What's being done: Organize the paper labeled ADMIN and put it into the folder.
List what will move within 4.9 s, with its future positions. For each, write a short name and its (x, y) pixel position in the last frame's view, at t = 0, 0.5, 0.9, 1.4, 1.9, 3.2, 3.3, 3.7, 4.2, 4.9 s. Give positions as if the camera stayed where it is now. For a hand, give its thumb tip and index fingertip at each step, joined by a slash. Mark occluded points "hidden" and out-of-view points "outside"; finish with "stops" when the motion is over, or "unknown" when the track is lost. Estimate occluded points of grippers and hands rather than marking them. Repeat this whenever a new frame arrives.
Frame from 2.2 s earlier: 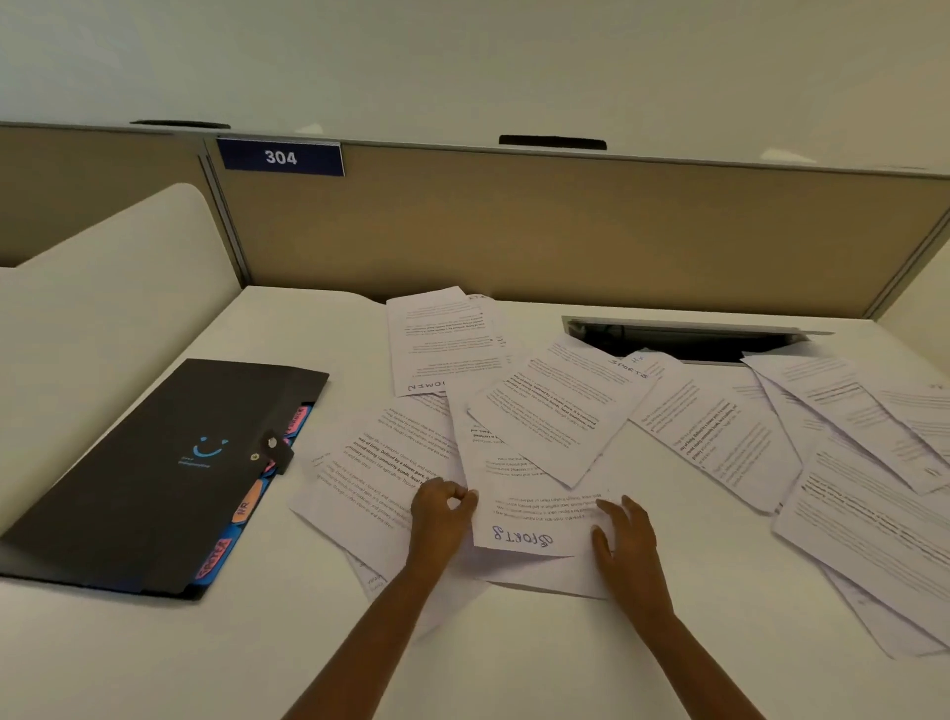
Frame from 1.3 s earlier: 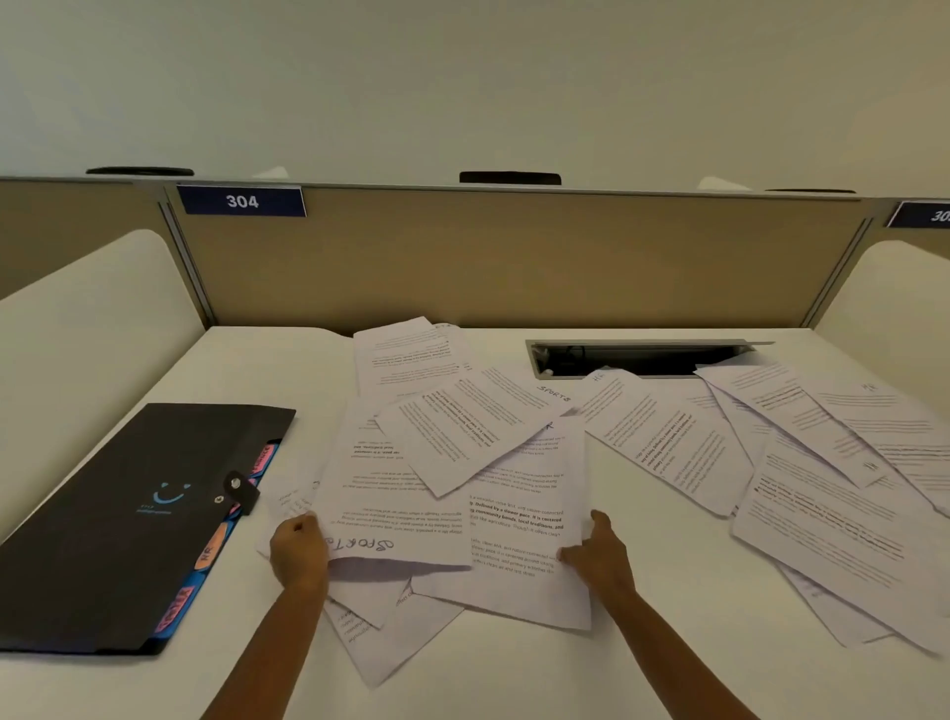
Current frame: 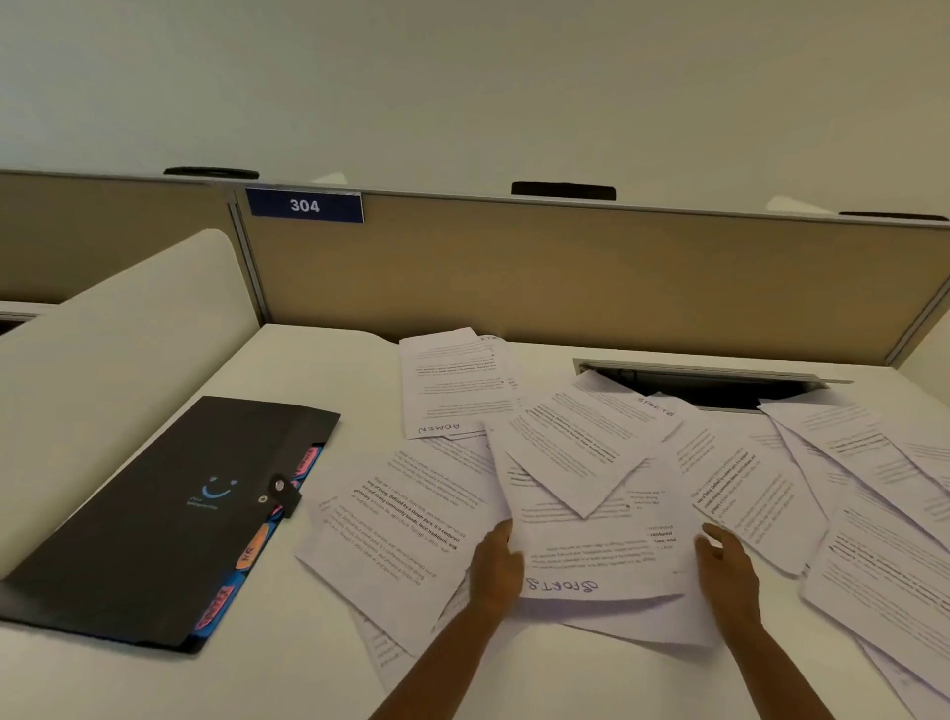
printed sheet labeled ADMIN: hidden (523, 476) (523, 476) (523, 476) (526, 463) (510, 344) (511, 344) (498, 395) (546, 433) (545, 442)
printed sheet labeled ADMIN: (453, 384) (453, 384) (453, 384) (453, 384) (453, 384) (453, 384) (453, 384) (453, 384) (453, 384) (430, 362)
printed sheet labeled SPORTS: (591, 527) (643, 565) (683, 571) (666, 554) stops
printed sheet labeled SPORTS: (582, 442) (618, 448) (646, 456) (655, 444) stops
printed sheet labeled HR: (668, 609) (729, 555) (759, 515) (729, 514) stops
printed sheet labeled SPORTS: (408, 531) (408, 531) (404, 508) (429, 455) (403, 535) stops
left hand: (518, 545)/(511, 517) (534, 535)/(521, 505) (455, 581)/(444, 543) (403, 480)/(397, 481) (434, 486)/(432, 488) (456, 465)/(431, 451) (459, 441)/(439, 429) (466, 437)/(464, 424) (450, 431)/(436, 414) (475, 420)/(445, 398)
right hand: (703, 539)/(707, 527) (711, 569)/(755, 534) (765, 571)/(799, 534) (575, 535)/(577, 506) (506, 518)/(507, 505) (561, 329)/(553, 295) (582, 327)/(569, 295) (574, 385)/(593, 358) (611, 471)/(614, 463) (606, 474)/(615, 475)

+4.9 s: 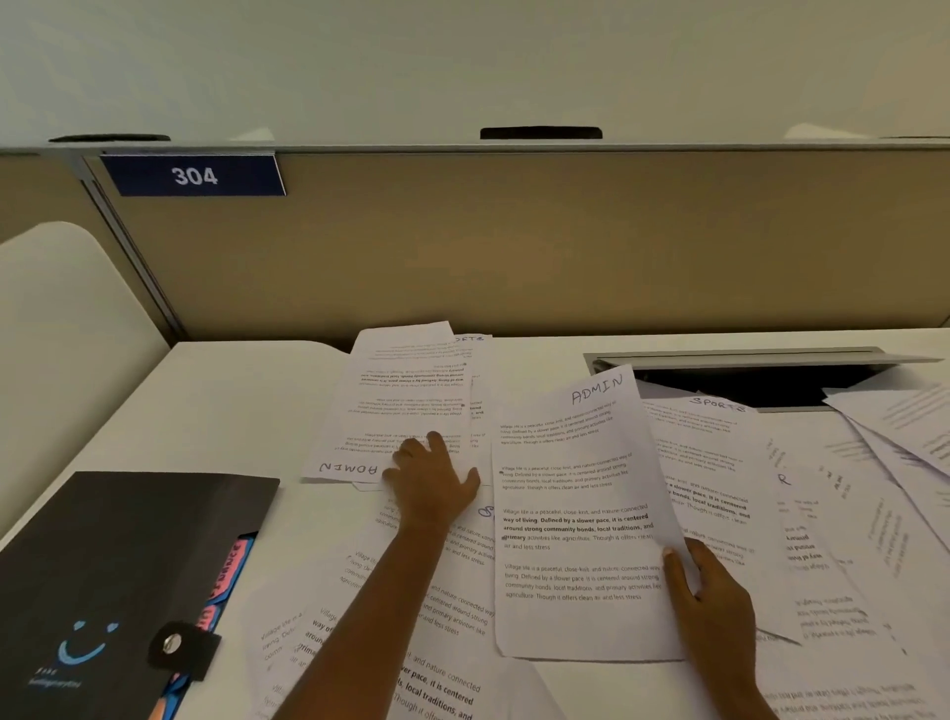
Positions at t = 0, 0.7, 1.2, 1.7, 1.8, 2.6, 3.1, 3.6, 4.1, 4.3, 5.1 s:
printed sheet labeled ADMIN: (582, 523) (596, 515) (646, 481) (678, 541) (674, 555) (605, 575) (825, 469) (833, 420) (903, 440) (929, 466) (890, 538)
printed sheet labeled ADMIN: (398, 404) (490, 444) outside outside outside outside hidden outside outside outside outside
printed sheet labeled SPORTS: (416, 638) (416, 638) (416, 638) (416, 638) (416, 638) (416, 638) (416, 638) (391, 673) (415, 574) (343, 548) outside
left hand: (469, 464)/(425, 434) (431, 505)/(450, 476) (412, 549)/(445, 550) (428, 629)/(448, 598) (501, 671)/(475, 624) (505, 644)/(511, 617) outside/(615, 605) outside/(431, 623) (368, 665)/(364, 602) (325, 637)/(331, 592) (540, 657)/(495, 607)
right hand: (670, 552)/(671, 535) (679, 541)/(682, 531) (745, 591)/(733, 574) (770, 689)/(745, 658) (764, 692)/(738, 663) (772, 719)/(735, 704) (790, 661)/(788, 630) (853, 673)/(839, 637) (873, 675)/(866, 631) (869, 679)/(865, 629) outside/(877, 714)

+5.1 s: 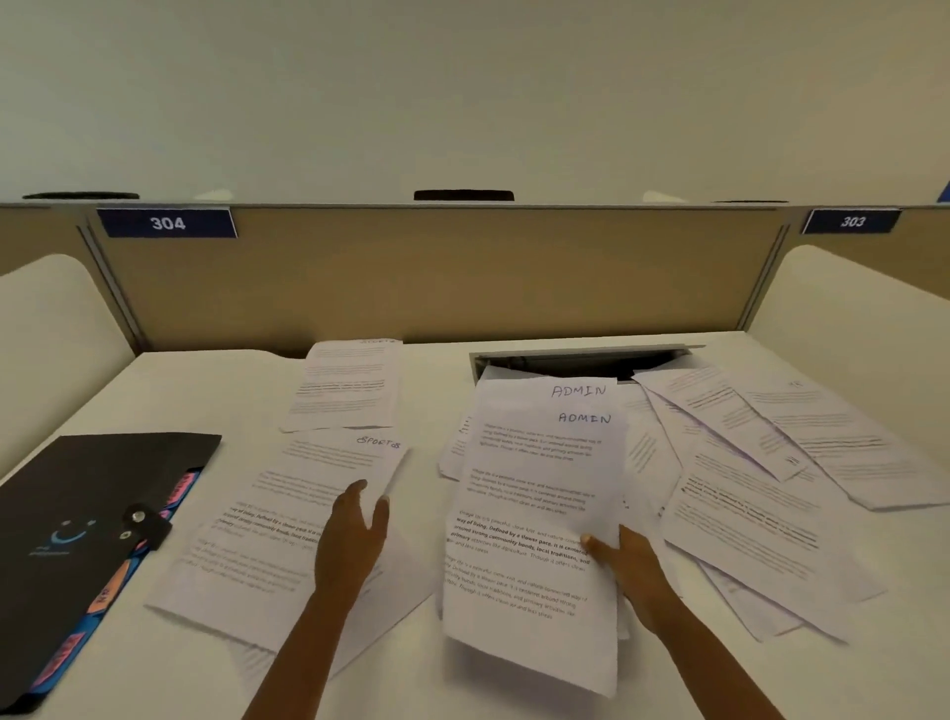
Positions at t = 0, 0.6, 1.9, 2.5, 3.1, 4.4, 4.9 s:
printed sheet labeled ADMIN: (549, 398) (487, 401) (403, 391) (385, 388) (473, 408) (496, 405) (464, 402)
printed sheet labeled ADMIN: (534, 546) (510, 508) (421, 495) (405, 471) (495, 513) (516, 517) (483, 509)
printed sheet labeled SPORTS: (460, 442) (460, 442) (476, 422) (357, 472) stops
printed sheet labeled HR: (595, 476) (595, 476) (553, 513) (548, 511) hidden hidden hidden
printed sheet labeled HR: hidden (644, 432) (644, 432) (611, 446) (604, 459) (601, 482) hidden
printed sheet labeled SPORTS: (757, 527) (757, 527) (757, 527) (757, 527) (757, 527) (759, 530) (596, 516)
left hand: (382, 500)/(362, 483) (457, 500)/(456, 493) (378, 494)/(381, 484) (378, 488)/(389, 478) (449, 511)/(456, 500) (463, 506)/(465, 495) (432, 501)/(433, 490)
right hand: (581, 533)/(583, 522) (644, 516)/(668, 511) (588, 502)/(584, 512) (595, 515)/(608, 487) (564, 540)/(587, 503) (697, 584)/(700, 525) (521, 616)/(515, 578)

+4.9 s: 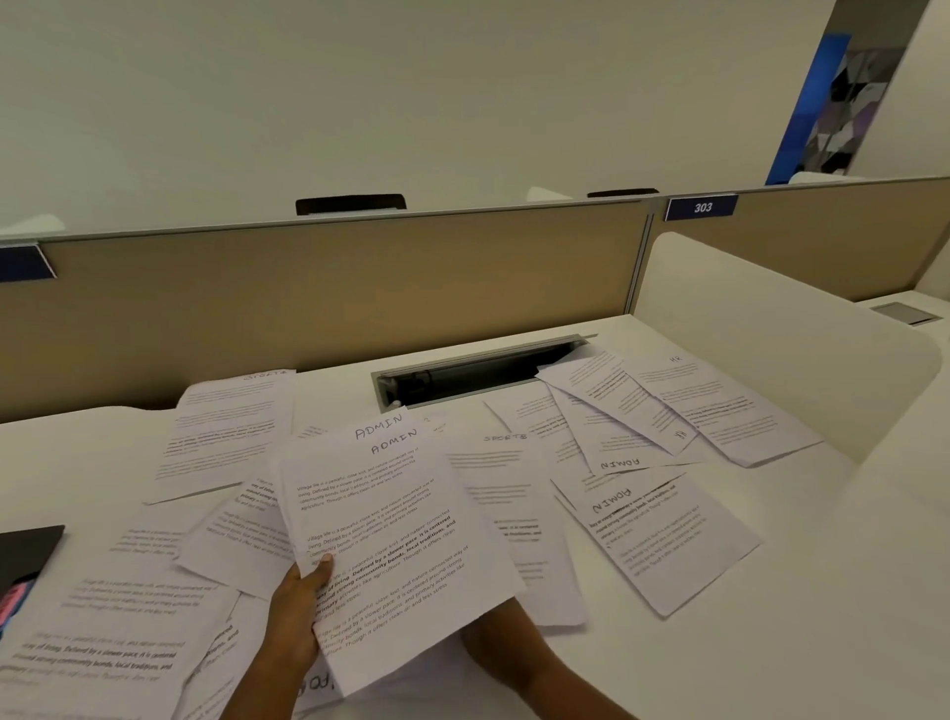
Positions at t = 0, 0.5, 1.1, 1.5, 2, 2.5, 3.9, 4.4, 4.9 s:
printed sheet labeled ADMIN: (359, 436) (362, 438) (423, 423) (433, 428) (424, 431) (424, 398) (461, 398) hidden hidden
printed sheet labeled ADMIN: (393, 549) (399, 549) (461, 535) (473, 536) (466, 537) (475, 513) (516, 510) (494, 505) (471, 499)
printed sheet labeled ADMIN: (546, 438) (546, 438) (546, 438) (561, 441) (575, 430) (642, 370) hidden (551, 512) (549, 541)
left hand: (333, 554)/(336, 540) (339, 556)/(342, 544) (407, 536)/(407, 522) (425, 540)/(420, 528) (420, 543)/(413, 533) (427, 518)/(425, 503) (459, 492)/(454, 484) unknown
right hand: (436, 669)/(433, 619) (453, 649)/(436, 592) (586, 516)/(588, 485) (590, 509)/(597, 474) (628, 471)/(614, 444) (688, 338)/(678, 320) unknown

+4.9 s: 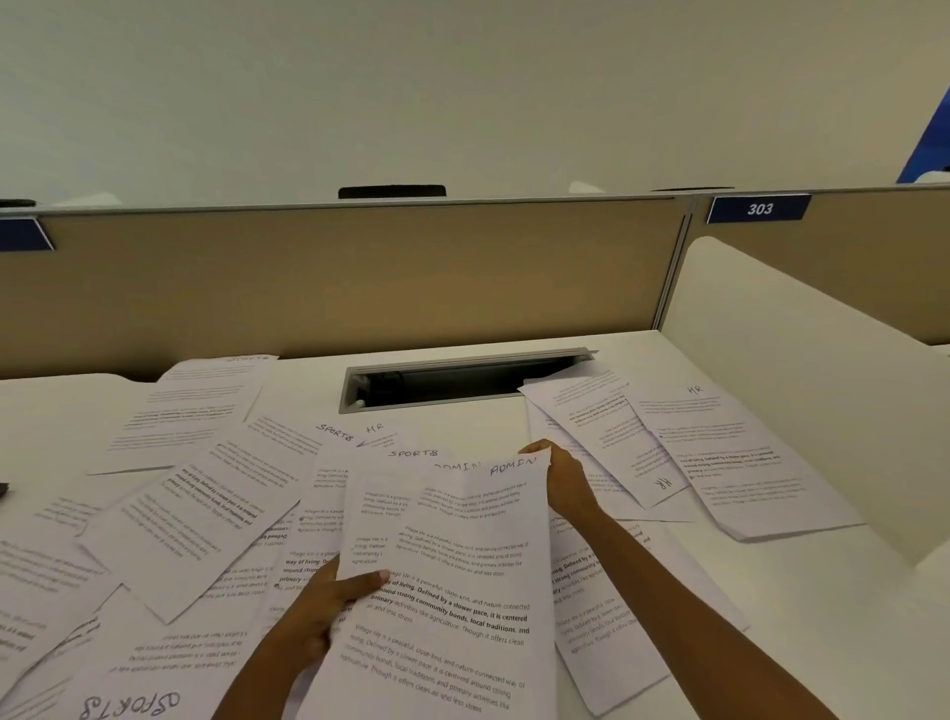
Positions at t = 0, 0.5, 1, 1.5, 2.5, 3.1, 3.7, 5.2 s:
printed sheet labeled ADMIN: (368, 527) (354, 524) (351, 509) (352, 476) (356, 492) (340, 426) hidden hidden
printed sheet labeled ADMIN: (445, 594) (439, 596) (439, 591) (441, 644) (388, 581) (378, 444) hidden hidden
printed sheet labeled ADMIN: (609, 482) (573, 458) (485, 409) (429, 516) (515, 526) (438, 510) (399, 475) (391, 526)
printed sheet labeled HR: (623, 609) (623, 609) (623, 609) (623, 609) (623, 609) (623, 609) (623, 609) (559, 616)
left hand: (398, 585)/(395, 560) (372, 573)/(373, 554) (369, 568)/(373, 555) (293, 519)/(361, 531) (372, 572)/(371, 538) (344, 503)/(376, 474) (362, 514)/(360, 471) (357, 560)/(355, 549)
right hand: (523, 467)/(521, 469) (557, 502)/(571, 469) (528, 442)/(531, 431) (533, 462)/(535, 466) (569, 468)/(568, 475) (492, 466)/(497, 449) (469, 467)/(489, 433) (520, 568)/(550, 521)

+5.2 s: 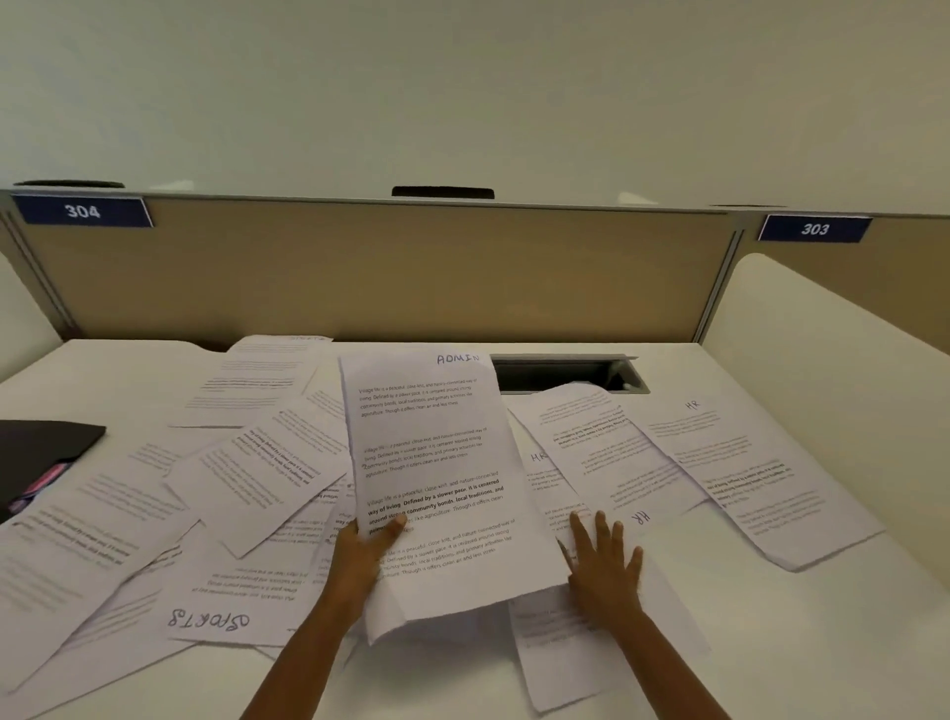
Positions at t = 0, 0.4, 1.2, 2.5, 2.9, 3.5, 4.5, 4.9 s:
printed sheet labeled ADMIN: (442, 490) (394, 491) (251, 467) (338, 423) (293, 435) (220, 462) (123, 482) (111, 489)
printed sheet labeled SPORTS: (267, 468) (267, 468) hidden (293, 426) hidden hidden hidden hidden
printed sheet labeled SPORTS: (82, 549) (82, 549) (82, 549) (82, 549) (81, 547) (115, 580) (48, 619) (48, 619)
printed sheet labeled HR: (586, 594) (546, 560) (546, 560) hidden hidden hidden hidden hidden
black smiley-face folder: (37, 457) (37, 457) (37, 457) (37, 457) (37, 457) (37, 457) outside outside
left hand: (406, 520)/(405, 511) (347, 516)/(344, 509) (177, 536)/(186, 510) (222, 511)/(231, 465) (107, 517)/(81, 481) (125, 566)/(103, 546) outside outside
right hand: (551, 550)/(581, 510) (445, 512)/(448, 500) (302, 500)/(296, 486) (340, 460)/(366, 448) (295, 475)/(322, 460) (237, 484)/(265, 469) (148, 498)/(177, 472) (143, 503)/(165, 479)

